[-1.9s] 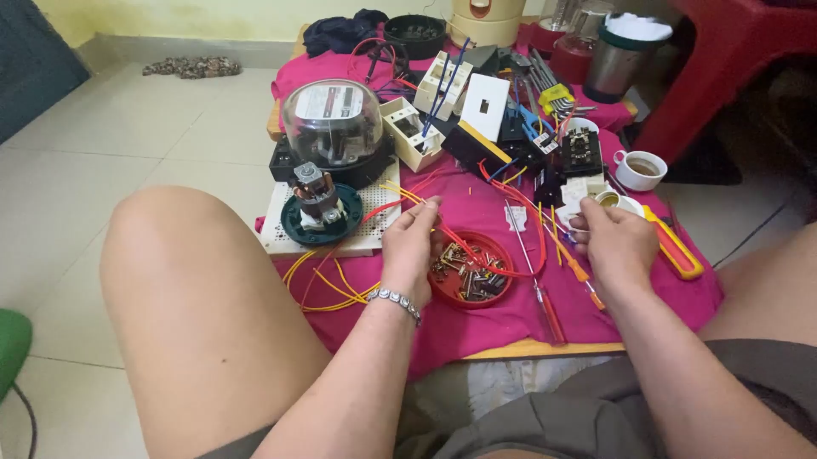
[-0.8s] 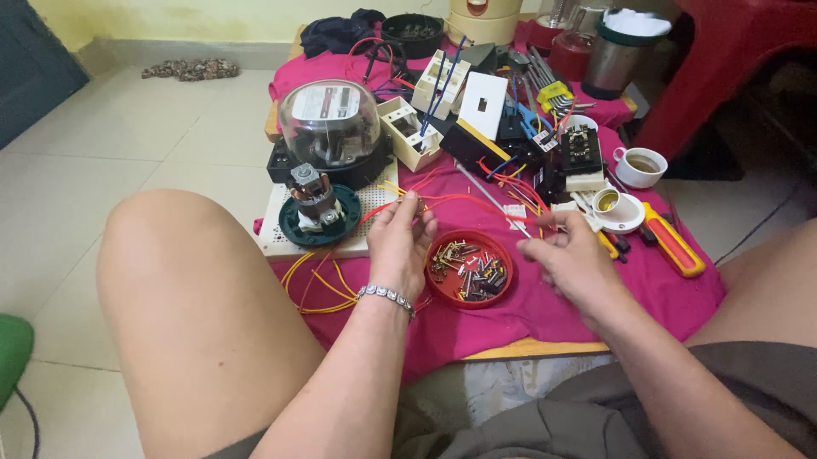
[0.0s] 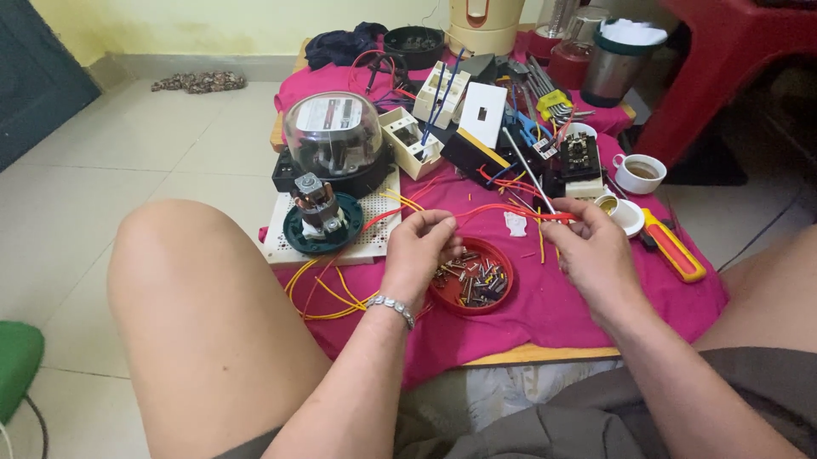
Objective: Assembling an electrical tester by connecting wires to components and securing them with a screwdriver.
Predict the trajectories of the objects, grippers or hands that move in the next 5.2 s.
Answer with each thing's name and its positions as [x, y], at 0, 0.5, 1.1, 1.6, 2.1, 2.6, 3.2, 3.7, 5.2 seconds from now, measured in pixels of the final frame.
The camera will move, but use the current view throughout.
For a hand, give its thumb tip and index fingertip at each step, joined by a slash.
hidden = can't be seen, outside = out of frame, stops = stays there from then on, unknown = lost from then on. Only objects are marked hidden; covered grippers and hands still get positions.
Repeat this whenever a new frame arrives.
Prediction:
long red-handled screwdriver: [554, 213] [513, 260] [518, 277] [527, 287] [536, 271] [575, 251] [585, 252] [588, 251] [522, 262]
red wire with brass tip: [523, 212] [510, 247] [534, 241] [539, 242] [523, 248] [530, 224] [540, 229] [541, 231] [529, 241]
red wire: [513, 209] [500, 244] [527, 258] [534, 259] [505, 241] [519, 227] [528, 230] [530, 234] [501, 251]
left hand: [449, 222]/[447, 218] [398, 210]/[398, 209] [443, 224]/[439, 226] [436, 219]/[432, 215] [466, 212]/[462, 209] [480, 239]/[476, 237] [490, 237]/[488, 243] [495, 252]/[491, 253] [460, 219]/[458, 216]
right hand: [547, 228]/[556, 206] [509, 278]/[523, 234] [521, 286]/[509, 275] [511, 299]/[510, 292] [515, 256]/[502, 265] [551, 230]/[541, 232] [556, 231]/[555, 243] [555, 230]/[559, 245] [503, 259]/[492, 269]

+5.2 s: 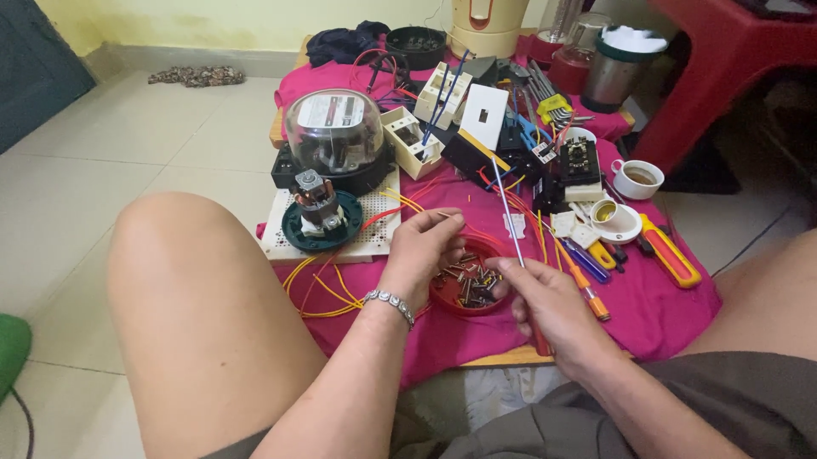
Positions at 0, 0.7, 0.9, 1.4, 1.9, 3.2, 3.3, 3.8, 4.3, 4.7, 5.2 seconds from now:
long red-handled screwdriver: [521, 263] [519, 268] [533, 264] [539, 252] [557, 226] [520, 304] [520, 305] [517, 302] [517, 306] [520, 306] [520, 312]
red wire with brass tip: [529, 242] [528, 238] [523, 244] [517, 241] [503, 194] [528, 245] stops
red wire: [500, 251] [502, 249] [498, 238] [500, 225] [496, 194] [538, 252] stops
left hand: [460, 218]/[458, 216] [436, 189]/[434, 175] [468, 198]/[470, 182] [465, 196]/[466, 183] [451, 226]/[450, 218] [425, 215]/[429, 224] [426, 216]/[431, 225] [427, 213]/[431, 221] [431, 215]/[437, 225] stops
right hand: [503, 259]/[491, 269] [506, 260]/[489, 268] [532, 233]/[502, 254] [509, 236]/[518, 245] [526, 214]/[536, 210] [519, 321]/[505, 287] [520, 323]/[504, 289] [531, 301]/[502, 287] [524, 312]/[500, 291] [519, 315]/[514, 303] [512, 319]/[502, 314]

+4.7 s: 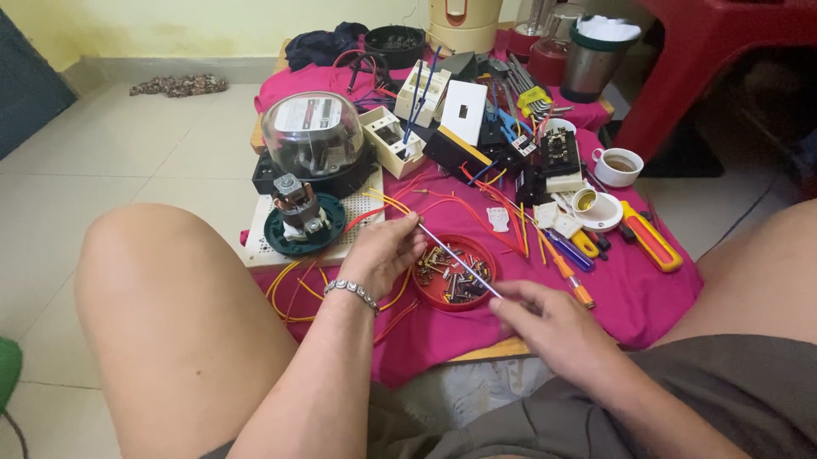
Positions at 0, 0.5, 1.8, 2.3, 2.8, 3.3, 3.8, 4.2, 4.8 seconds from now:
long red-handled screwdriver: [500, 298] [501, 304] [498, 316] [500, 317] [505, 322] [504, 322] [508, 323] [508, 326] [504, 333]
red wire: [517, 245] [517, 245] [516, 253] [515, 254] [517, 257] [517, 258] [516, 259] [512, 270] [508, 278]
left hand: [411, 215]/[417, 222] [411, 214]/[417, 222] [424, 223]/[428, 234] [427, 224]/[429, 235] [429, 226]/[431, 238] [429, 226]/[430, 239] [430, 228]/[434, 238] [427, 238]/[427, 248] [422, 251]/[422, 245]
right hand: [499, 308]/[495, 296] [492, 312]/[484, 307] [492, 310]/[486, 314] [493, 303]/[485, 314] [490, 313]/[488, 314] [494, 305]/[481, 306] [491, 310]/[484, 305] [489, 313]/[482, 311] [485, 319]/[479, 319]

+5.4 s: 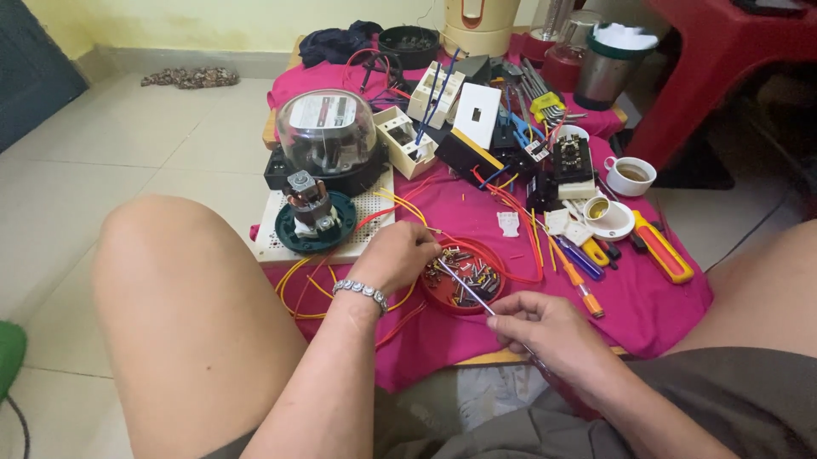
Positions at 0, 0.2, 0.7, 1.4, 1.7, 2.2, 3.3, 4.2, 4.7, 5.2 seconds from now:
long red-handled screwdriver: [516, 338] [516, 336] [514, 332] [519, 304] [524, 270] [518, 269] [544, 265] [522, 266] stops
red wire: [523, 280] [523, 280] [522, 277] [497, 250] [479, 225] [490, 228] [505, 229] [491, 248] stops
left hand: [434, 251]/[431, 252] [435, 250]/[431, 252] [436, 244]/[437, 251] [427, 221]/[430, 224] [437, 229]/[441, 229] [462, 245]/[466, 246] [473, 251]/[478, 250] [459, 240]/[460, 236] [443, 218]/[453, 203] [435, 214]/[444, 210]
right hand: [497, 324]/[488, 323] [501, 314]/[488, 325] [497, 315]/[489, 319] [490, 283]/[489, 297] [491, 247]/[487, 258] [495, 224]/[491, 221] [520, 224]/[512, 219] [495, 240]/[480, 245] stops

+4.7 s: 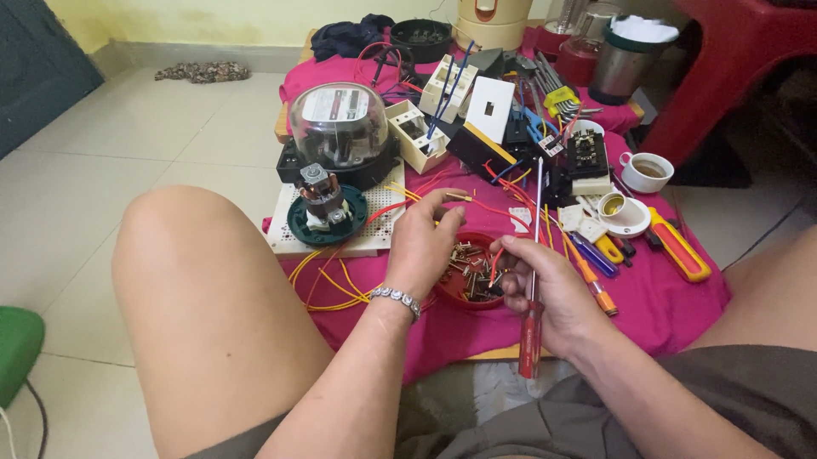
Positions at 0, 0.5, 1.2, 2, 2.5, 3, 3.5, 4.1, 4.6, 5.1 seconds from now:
red wire with brass tip: [511, 217] [511, 217] [511, 217] [511, 217] [513, 274] [525, 278] stops
red wire: [506, 247] [507, 246] [516, 243] [507, 247] [491, 264] [499, 270] stops
left hand: [459, 214]/[469, 198] [451, 210]/[460, 206] [438, 210]/[443, 207] [444, 211]/[448, 205] [429, 198]/[425, 189] [443, 198]/[446, 191] [450, 206]/[454, 201] [452, 211]/[455, 207] [449, 213]/[453, 209] [450, 218]/[452, 216]
right hand: [507, 239]/[493, 246] [509, 236]/[494, 242] [518, 233]/[505, 238] [510, 236]/[498, 244] [516, 254]/[514, 240] [536, 271]/[523, 254] [543, 268]/[531, 263] [547, 271]/[534, 269] [543, 271]/[529, 273] [543, 277]/[531, 273]

